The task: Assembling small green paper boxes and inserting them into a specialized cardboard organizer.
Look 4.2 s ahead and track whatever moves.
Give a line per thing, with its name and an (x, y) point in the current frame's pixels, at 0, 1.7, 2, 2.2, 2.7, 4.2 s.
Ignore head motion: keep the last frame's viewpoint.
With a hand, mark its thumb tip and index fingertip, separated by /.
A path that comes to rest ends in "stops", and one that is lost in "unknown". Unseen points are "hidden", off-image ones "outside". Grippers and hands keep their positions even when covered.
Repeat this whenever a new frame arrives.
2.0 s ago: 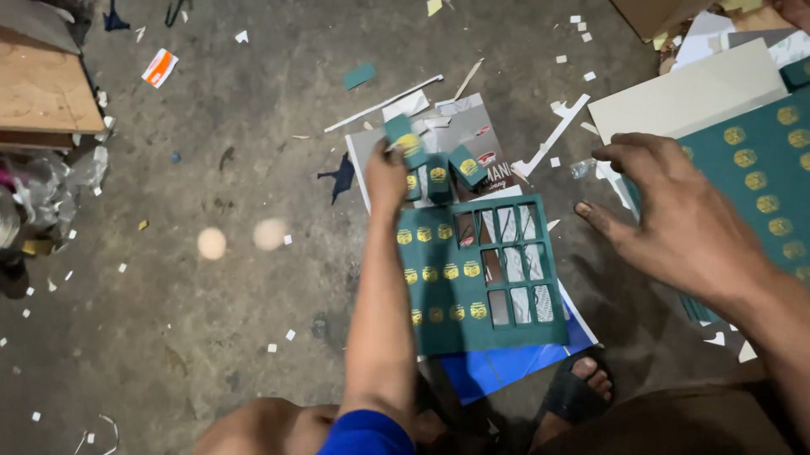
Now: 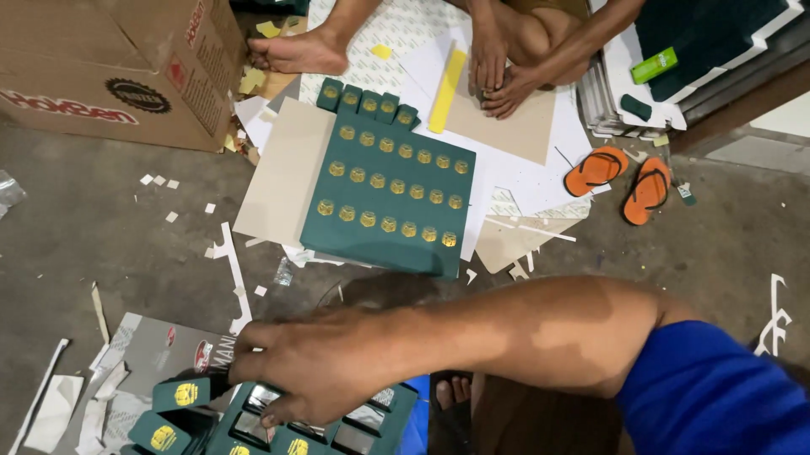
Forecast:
right hand: (275, 424)/(237, 384) (280, 432)/(243, 398) (265, 451)/(219, 411) outside/(200, 417) (244, 414)/(217, 370) outside

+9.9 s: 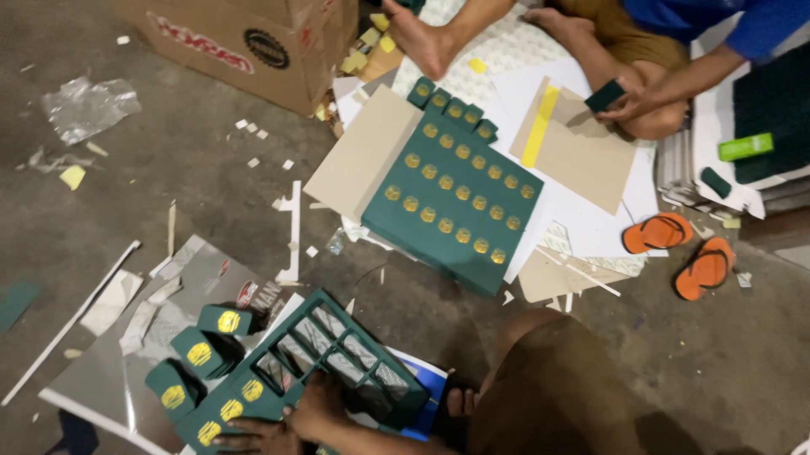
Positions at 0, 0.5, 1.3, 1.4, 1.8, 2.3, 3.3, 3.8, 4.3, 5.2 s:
stack of green tags with gold emblem and QR code: hidden hidden (306, 413) (306, 413) (306, 413) (306, 413) (304, 419) (302, 396) (334, 305) (305, 362)
left hand: (281, 404)/(226, 425) (294, 408)/(233, 429) (277, 414)/(223, 436) (276, 412)/(224, 433) (279, 413)/(227, 433) (280, 425)/(219, 443) (284, 417)/(293, 423) (286, 385)/(298, 398) (374, 335)/(296, 283) (258, 327)/(283, 319)
right hand: (286, 422)/(311, 392) (300, 389)/(307, 370) (299, 387)/(306, 397) (298, 384)/(303, 390) (303, 383)/(308, 392) (301, 386)/(304, 395) (304, 386)/(313, 388) (307, 405)/(307, 390) (334, 302)/(316, 235) (343, 366)/(310, 338)

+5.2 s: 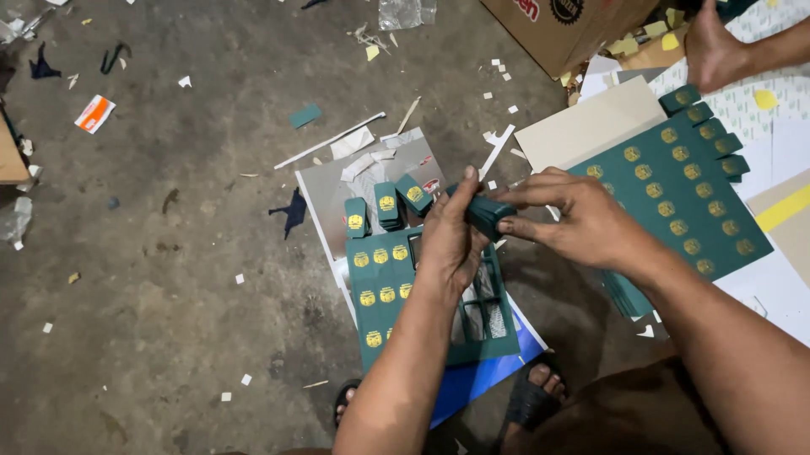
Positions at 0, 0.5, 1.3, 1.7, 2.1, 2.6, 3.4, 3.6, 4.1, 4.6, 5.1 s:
stack of green tags with gold emblem and QR code: (482, 212) (486, 236) (478, 209) (484, 204) (484, 197) (479, 217) (493, 230) (493, 232) (491, 236) stops
left hand: (466, 174)/(477, 185) (475, 187)/(519, 219) (445, 166)/(465, 166) (447, 194)/(467, 164) (443, 171)/(461, 178) (457, 187)/(466, 195) (471, 194)/(497, 196) (473, 197)/(501, 198) (472, 199)/(504, 196) (479, 201)/(502, 207) (482, 200)/(505, 210)
right hand: (505, 231)/(494, 200) (534, 230)/(526, 222) (556, 173)/(543, 164) (518, 211)/(497, 213) (506, 212)/(516, 179) (504, 236)/(506, 216) (556, 221)/(545, 221) (561, 218)/(551, 218) (565, 226)/(550, 224) (563, 229)/(546, 222) (560, 228)/(542, 221)

